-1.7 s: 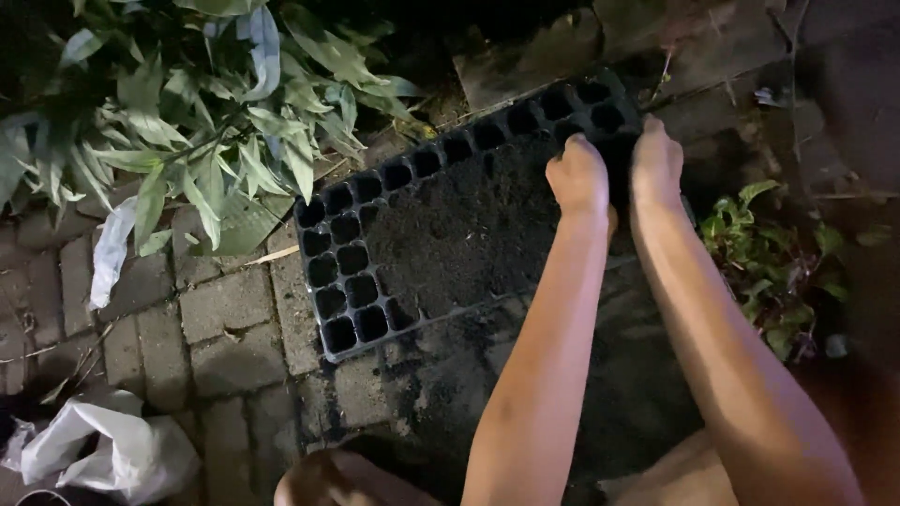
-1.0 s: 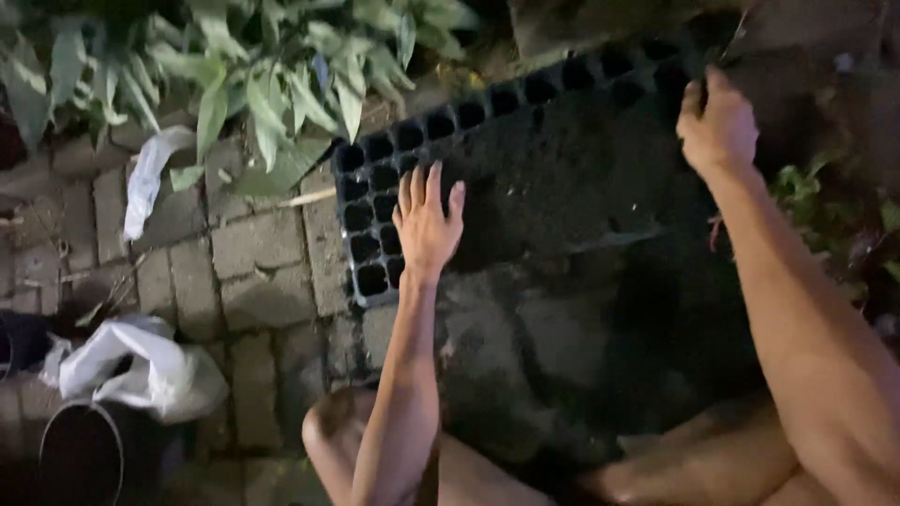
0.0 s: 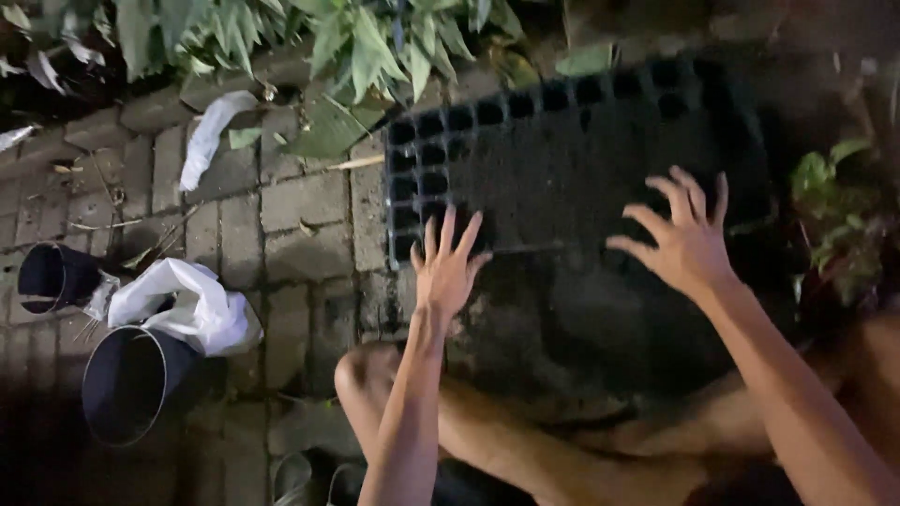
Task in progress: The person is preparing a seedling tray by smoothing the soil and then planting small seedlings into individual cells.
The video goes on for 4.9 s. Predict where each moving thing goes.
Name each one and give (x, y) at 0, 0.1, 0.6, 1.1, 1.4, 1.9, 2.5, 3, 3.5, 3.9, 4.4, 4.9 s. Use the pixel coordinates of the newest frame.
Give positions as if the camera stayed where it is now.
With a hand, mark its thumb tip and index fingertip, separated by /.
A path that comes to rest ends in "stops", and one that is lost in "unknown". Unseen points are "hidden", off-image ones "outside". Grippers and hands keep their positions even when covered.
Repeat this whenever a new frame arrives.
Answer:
black plastic seedling tray: (577, 162) (575, 155) (563, 144) stops
left hand: (486, 257)/(477, 215) (487, 248)/(479, 209) (476, 246)/(474, 212) (493, 285)/(456, 260) (533, 283)/(500, 246) (554, 348)/(542, 282) (521, 375)/(511, 278) (584, 281)/(571, 246) (526, 265)/(540, 249) (524, 262)/(542, 248) (566, 237)/(586, 229) (657, 76)/(657, 83)
right hand: (614, 245)/(633, 215) (614, 228)/(636, 215) (610, 220)/(628, 206) (598, 241)/(614, 208) (580, 260)/(600, 218) (553, 296)/(544, 251) (531, 363)/(521, 276) (584, 276)/(576, 243) (589, 257)/(564, 240) (598, 257)/(565, 238) (643, 226)/(606, 207) (707, 33)/(700, 42)

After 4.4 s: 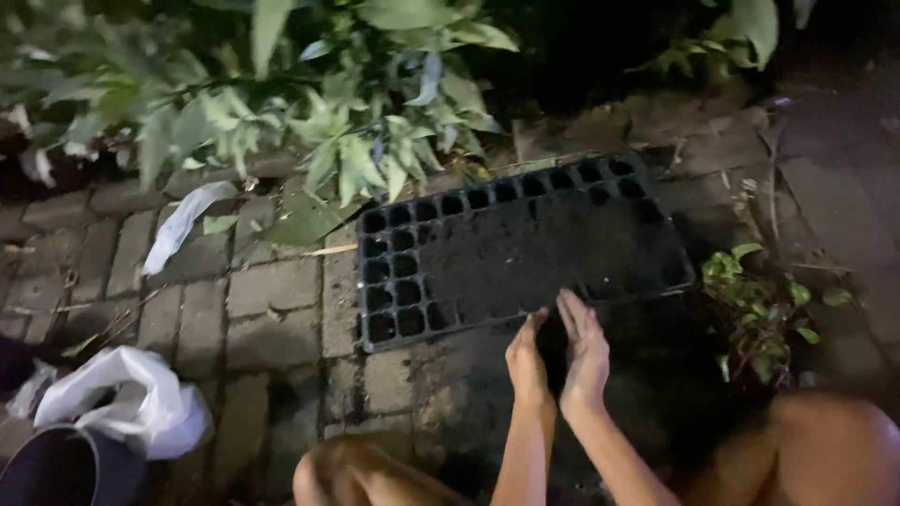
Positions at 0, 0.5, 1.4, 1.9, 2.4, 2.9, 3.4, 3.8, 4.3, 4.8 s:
black plastic seedling tray: (517, 253) (517, 253) (511, 304) (508, 325) stops
left hand: (528, 322)/(545, 314) (594, 191)/(594, 194) (511, 266)/(487, 254) (653, 384)/(603, 306) (650, 354)/(626, 305) (609, 291)/(612, 265) (613, 247)/(622, 240) (644, 268)/(638, 254) (557, 367)/(538, 329) (564, 389)/(518, 334)
right hand: (594, 314)/(562, 295) (628, 162)/(624, 165) (645, 256)/(644, 232) (674, 264)/(659, 250) (687, 254)/(629, 245) (676, 245)/(620, 245) (690, 245)/(636, 236) (673, 243)/(623, 238) (607, 275)/(607, 250) (532, 320)/(524, 296)

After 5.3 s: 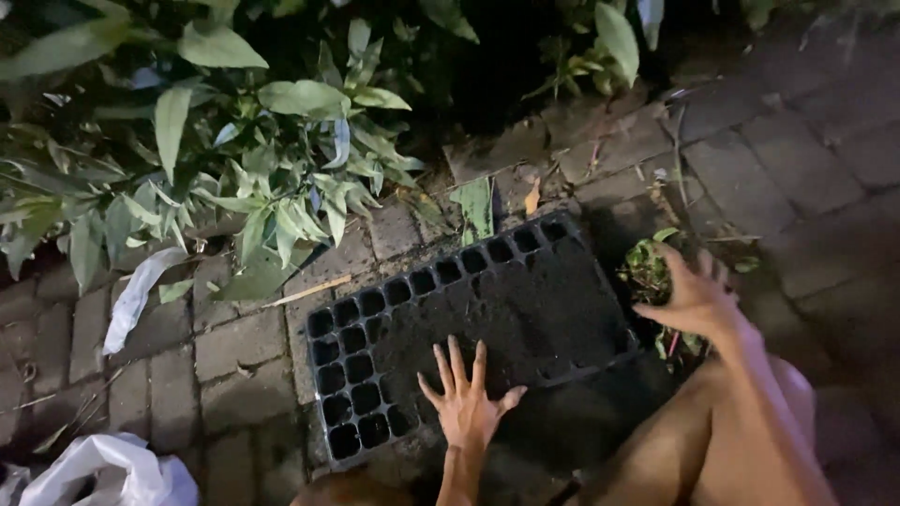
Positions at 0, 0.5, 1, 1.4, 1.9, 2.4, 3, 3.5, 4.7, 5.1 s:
large bunch of red-stemmed seedlings: (672, 292) (663, 282) (657, 277) (473, 418) (505, 414) stops
small clump of pink-stemmed seedlings: hidden hidden hidden (597, 317) (597, 317) (606, 303) (543, 392) hidden hidden hidden
seedling clump with dark roots: hidden hidden hidden (662, 324) (662, 324) (664, 310) (627, 345) (589, 371) stops
leafy green seedling sprig: hidden hidden hidden (639, 256) (639, 256) (639, 256) (639, 256) (641, 239) (531, 404) hidden
left hand: (528, 390)/(479, 344) (527, 386)/(485, 347) (445, 419)/(429, 402) (477, 432)/(455, 398) (464, 421)/(450, 396) (611, 317)/(595, 286) (550, 386)/(546, 373) (468, 448)/(449, 420) (462, 441)/(447, 419) (463, 440)/(449, 415)
right hand: (643, 314)/(660, 242) (649, 305)/(664, 262) (659, 298)/(693, 264) (505, 429)/(480, 412) (654, 335)/(665, 278) (647, 312)/(659, 287) (618, 363)/(614, 330) (627, 264)/(663, 229) (559, 428)/(521, 393) (655, 343)/(646, 315)

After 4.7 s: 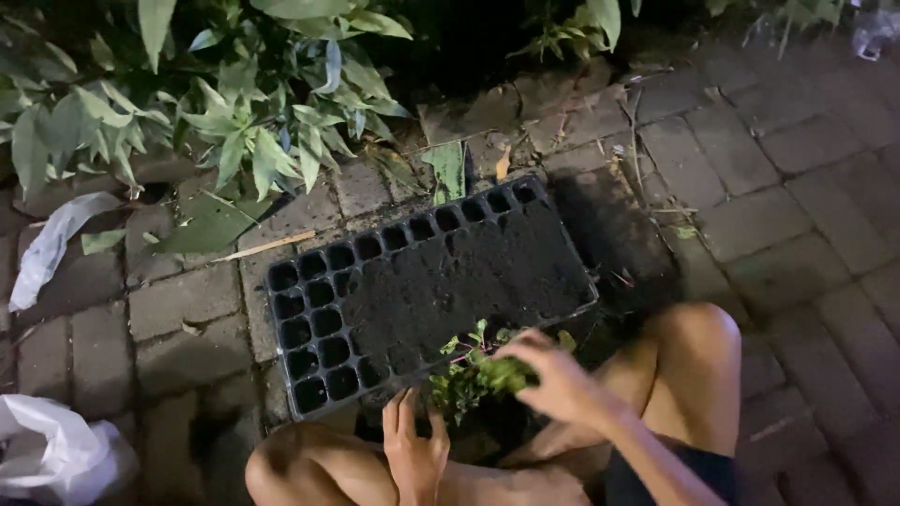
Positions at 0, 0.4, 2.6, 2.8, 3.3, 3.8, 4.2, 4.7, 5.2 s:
small green seedling: hidden hidden (674, 217) (652, 259) (516, 443) (369, 321) (355, 273) (366, 262) (368, 268)
left hand: (431, 410)/(417, 388) (432, 409)/(418, 384) (469, 429)/(455, 404) (471, 408)/(462, 390) (516, 464)/(516, 418) (376, 331)/(371, 319) (358, 285)/(342, 263) (362, 278)/(361, 247) (371, 288)/(356, 255)
right hand: (530, 393)/(494, 360) (617, 315)/(609, 289) (694, 216)/(689, 211) (678, 258)/(662, 251) (535, 439)/(524, 432) (545, 374)/(540, 360) (540, 366)/(539, 347) (543, 360)/(542, 342) (519, 347)/(514, 341)

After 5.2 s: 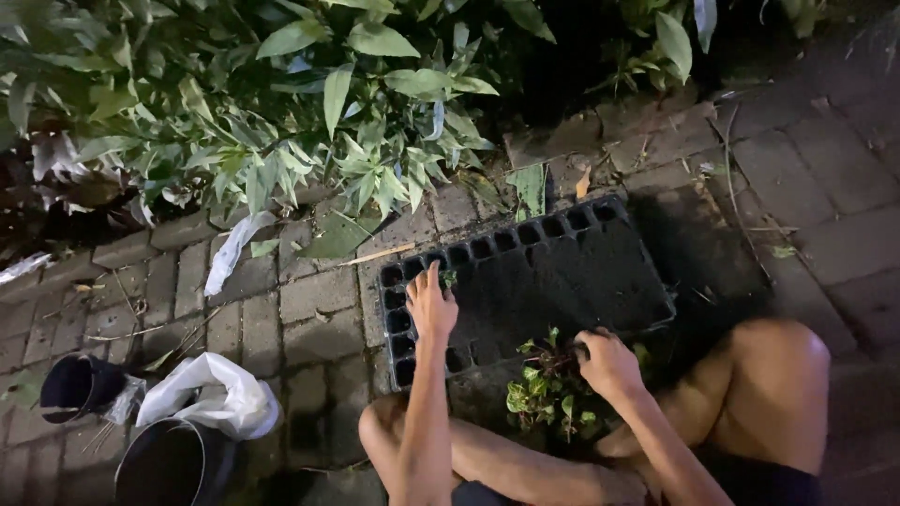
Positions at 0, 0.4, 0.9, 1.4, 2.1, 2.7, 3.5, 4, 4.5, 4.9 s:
small round-leaved seedling: hidden hidden (571, 345) (577, 247) (615, 226) stops
red-stemmed seedling with pale leaves: hidden hidden hidden hidden hidden hidden hidden (524, 348) (518, 333) (460, 275)
left hand: (450, 295)/(439, 267) (506, 381)/(492, 351) (565, 362)/(561, 344) (578, 250)/(578, 239) (592, 247)/(580, 218) (533, 344)/(525, 350) (504, 343)/(510, 348) (503, 359)/(505, 347) (509, 347)/(506, 341) (457, 281)/(453, 288)
right hand: (578, 354)/(574, 349) (581, 353)/(579, 346) (591, 360)/(586, 354) (602, 291)/(645, 266) (604, 291)/(650, 262) (607, 300)/(646, 270) (590, 338)/(605, 312) (587, 338)/(603, 313) (595, 326)/(617, 299) (595, 322)/(617, 298)

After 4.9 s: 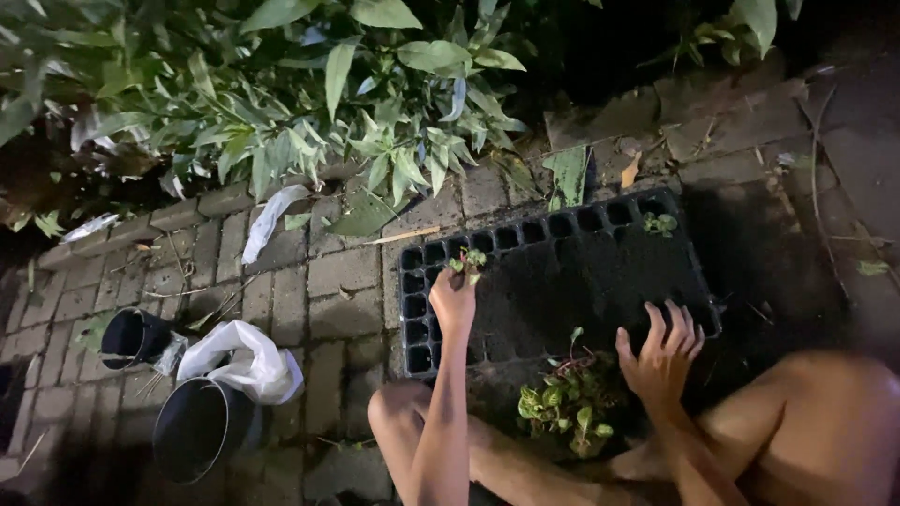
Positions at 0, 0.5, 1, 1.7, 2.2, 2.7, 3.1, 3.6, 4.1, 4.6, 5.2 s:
tiny reddish seedling: hidden hidden hidden hidden (574, 360) (601, 364) (510, 282) (510, 246) (506, 251) (506, 251) hidden
long-stemmed green seedling: hidden hidden hidden hidden hidden hidden hidden hidden (557, 354) (517, 313) (523, 243)
left hand: (470, 270)/(466, 276) (486, 273)/(476, 278) (555, 360)/(553, 355) (569, 360)/(569, 357) (572, 373)/(566, 364) (606, 375)/(597, 370) (511, 286)/(505, 287) (511, 252)/(506, 252) (574, 382)/(564, 372) (514, 325)/(516, 324) (517, 256)/(513, 251)

